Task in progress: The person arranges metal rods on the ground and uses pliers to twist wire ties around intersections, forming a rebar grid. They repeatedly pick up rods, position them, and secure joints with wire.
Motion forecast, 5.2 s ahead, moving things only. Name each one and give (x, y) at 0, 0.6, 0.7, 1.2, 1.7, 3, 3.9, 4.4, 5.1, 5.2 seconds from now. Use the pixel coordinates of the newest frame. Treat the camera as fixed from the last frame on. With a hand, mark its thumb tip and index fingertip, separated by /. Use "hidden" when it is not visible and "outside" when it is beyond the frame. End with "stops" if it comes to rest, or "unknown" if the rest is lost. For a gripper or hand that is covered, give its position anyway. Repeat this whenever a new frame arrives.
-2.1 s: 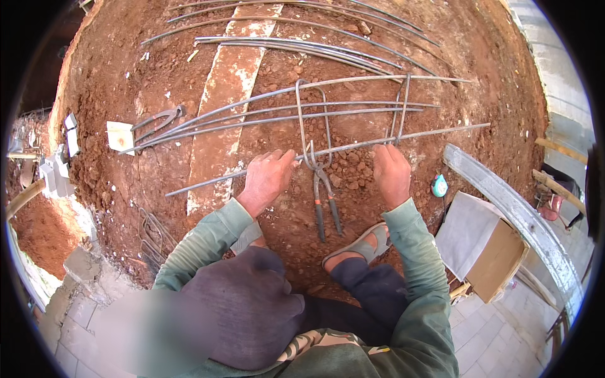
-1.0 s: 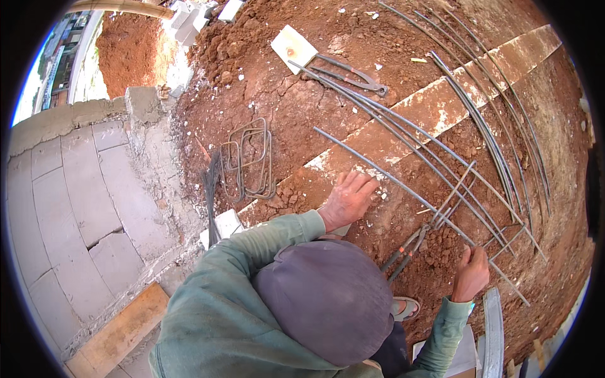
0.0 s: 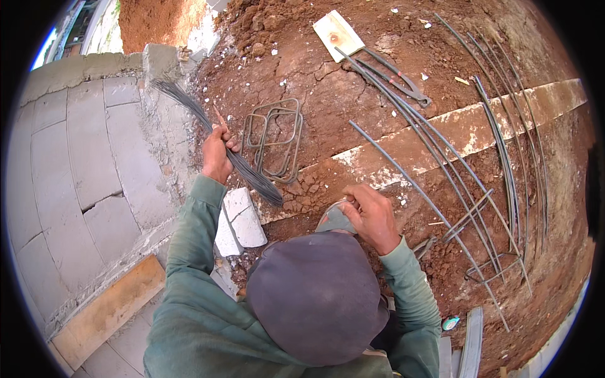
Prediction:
bundle of tie wire: (219, 142) (250, 166) (242, 169) (237, 179) (237, 179) hidden hidden hidden hidden hidden
thin strand of tie wire: hidden (313, 217) (327, 212) hidden hidden (486, 308) (458, 307) (463, 300) (481, 273) (478, 269)
left hand: (218, 127)/(223, 132) (244, 153)/(253, 160) (237, 157)/(245, 164) (326, 158)/(323, 146) (528, 170)/(528, 185) (479, 309)/(482, 302) (472, 305)/(470, 308) (476, 290)/(473, 293) (459, 260)/(458, 258) (465, 260)/(471, 250)
right hand: (343, 207)/(346, 194) (315, 207)/(317, 215) (337, 202)/(338, 215) (534, 253)/(517, 261) (434, 289)/(429, 285) (488, 317)/(488, 310) (448, 316)/(442, 307) (457, 305)/(454, 297) (495, 296)/(496, 291) (490, 285)/(490, 279)

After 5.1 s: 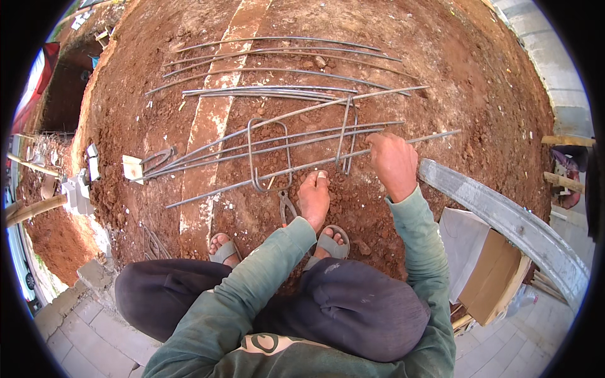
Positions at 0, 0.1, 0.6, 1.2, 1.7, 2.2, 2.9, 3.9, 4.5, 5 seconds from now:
long-handled pliers: (287, 210) (287, 210) (287, 210) (287, 210) (287, 210) (304, 226) (382, 184) (369, 180) (384, 185) (386, 178)
long steel rebar rod: (312, 164) (312, 164) (312, 164) (312, 164) (314, 157) (311, 159) (311, 165) (299, 170) stops
thin strand of tie wire: (345, 156) (338, 158) (338, 163) (333, 161) (336, 158) (331, 160) (341, 162) hidden hidden hidden
left hand: (322, 176)/(326, 175) (321, 170)/(318, 159) (330, 167)/(328, 170) (328, 154)/(335, 164) (338, 159)/(331, 170) (327, 161)/(320, 165) (328, 169)/(323, 182) (363, 192)/(354, 149) (391, 194)/(386, 169) (388, 189)/(388, 168)
right hand: (377, 146)/(373, 142) (363, 148)/(359, 146) (350, 153)/(351, 152) (342, 172)/(337, 158) (307, 209)/(318, 207) (302, 229)/(308, 223) (396, 197)/(399, 191) (396, 197)/(392, 178) (390, 220)/(411, 178) (386, 208)/(409, 188)

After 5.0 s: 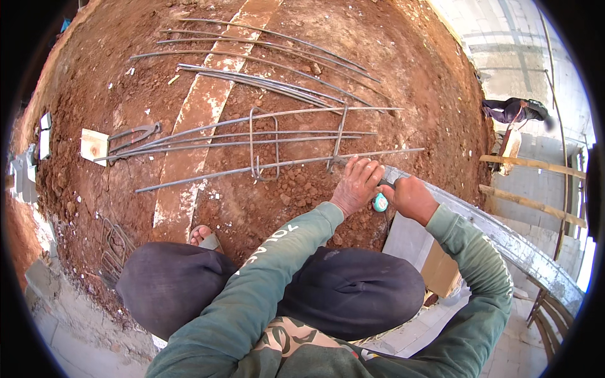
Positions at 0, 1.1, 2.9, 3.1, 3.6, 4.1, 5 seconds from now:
long-handled pliers: (380, 177) (377, 177) (317, 210) stops
rectangular rebar stirrup: (265, 145) (265, 145) (267, 148) (265, 143) (251, 145) (247, 152) (245, 152)
left hand: (375, 186)/(383, 169) (366, 187)/(379, 168) (252, 147)/(244, 138) (253, 142)/(249, 128) (233, 141)/(228, 130) (235, 147)/(230, 136) (238, 138)/(236, 131)
right hand: (378, 201)/(393, 186) (382, 196)/(398, 175) (333, 141)/(339, 140) (335, 141)/(341, 140) (334, 141)/(341, 139) (331, 138)/(341, 137) (337, 139)/(345, 136)

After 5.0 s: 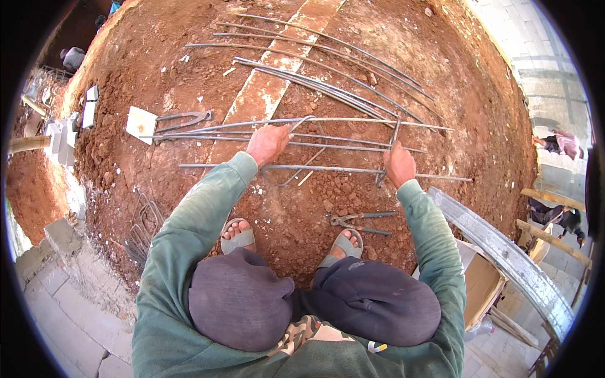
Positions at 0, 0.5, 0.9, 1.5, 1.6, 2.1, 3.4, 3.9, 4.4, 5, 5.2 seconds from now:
rectangular rebar stirrup: (295, 152) (308, 147) (315, 144) (317, 147) (317, 148) (316, 147) (316, 147) (316, 147) (311, 144) (312, 153) (311, 152)
long steel rebar rod: (329, 168) (329, 168) (329, 168) (329, 168) (329, 168) (329, 168) (329, 168) (329, 168) (328, 173) (345, 182) (344, 181)
left hand: (289, 137)/(288, 130) (302, 134)/(300, 129) (314, 131)/(313, 127) (306, 138)/(301, 136) (302, 143)/(294, 143) (299, 180)/(287, 164) (254, 115)/(258, 124) (295, 124)/(295, 118) (303, 125)/(310, 114) stops
right hand: (387, 152)/(395, 150) (388, 153)/(395, 151) (387, 153)/(393, 152) (387, 153)/(394, 151) (386, 152)/(395, 146) (324, 127)/(323, 103) (291, 209)/(301, 198) (296, 191)/(300, 186) (314, 168)/(307, 167) (316, 180)/(306, 181) (315, 179)/(305, 182)

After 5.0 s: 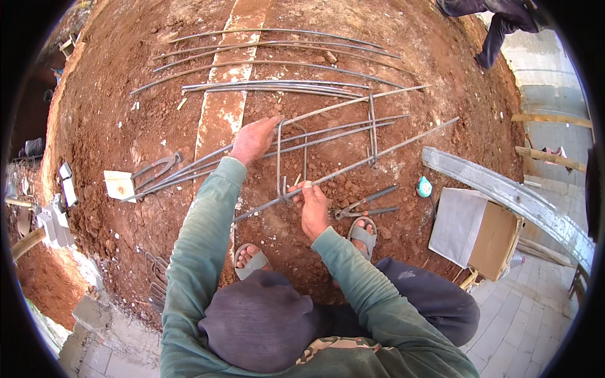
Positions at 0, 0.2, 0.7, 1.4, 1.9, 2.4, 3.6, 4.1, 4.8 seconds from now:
long steel rebar rod: (336, 174) (334, 173) (334, 174) (310, 183) stops
long steel rebar rod: (276, 127) (274, 127) (273, 127) (263, 131) stops
thin strand of tie wire: hidden hidden hidden (320, 183) (313, 201) (315, 183) hidden (308, 182) (282, 191)
left hand: (272, 133)/(279, 118) (273, 130)/(280, 118) (276, 127)/(281, 117) (316, 226)/(316, 216) (327, 226)/(321, 208) (266, 175)/(267, 179) (320, 192)/(314, 185) (287, 166)/(294, 160) (262, 155)/(275, 142)
right hand: (306, 182)/(297, 187) (305, 182)/(295, 188) (304, 183)/(295, 188) (316, 158)/(313, 154) (313, 191)/(307, 195) (371, 195)/(374, 197) (314, 196)/(302, 161) (328, 198)/(332, 194) (294, 229)/(301, 227)

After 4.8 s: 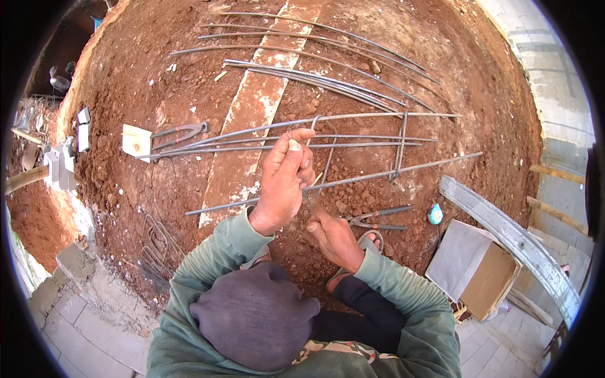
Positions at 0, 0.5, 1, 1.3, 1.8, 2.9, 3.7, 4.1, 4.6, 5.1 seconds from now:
rectangular rebar stirrup: (321, 151) (321, 151) (321, 151) (321, 151) (321, 151) (308, 155) (315, 158) (321, 161) (332, 155) (318, 156)
long steel rebar rod: (300, 121) (300, 121) (300, 121) (300, 121) (300, 121) (299, 120) (321, 118) (327, 118) (320, 118) (305, 123)
thin strand of tie wire: (306, 184) (305, 187) (301, 187) (312, 154) (326, 131) (312, 120) (307, 120) (306, 117) (304, 117) (317, 120)
left hand: (297, 142)/(312, 134) (288, 140)/(305, 136) (281, 137)/(297, 133) (301, 126)/(314, 128) (312, 104)/(306, 103) (305, 111)/(304, 114) (304, 125)/(300, 122) (299, 118)/(292, 119) (297, 121)/(308, 97) (309, 121)/(320, 110)
right hand: (307, 225)/(314, 224) (315, 227)/(319, 235) (313, 222)/(312, 234) (317, 179)/(315, 169) (347, 162)/(349, 167) (314, 121)/(319, 132) (312, 123)/(313, 133) (309, 122)/(307, 130) (306, 124)/(305, 130) (317, 127)/(322, 128)

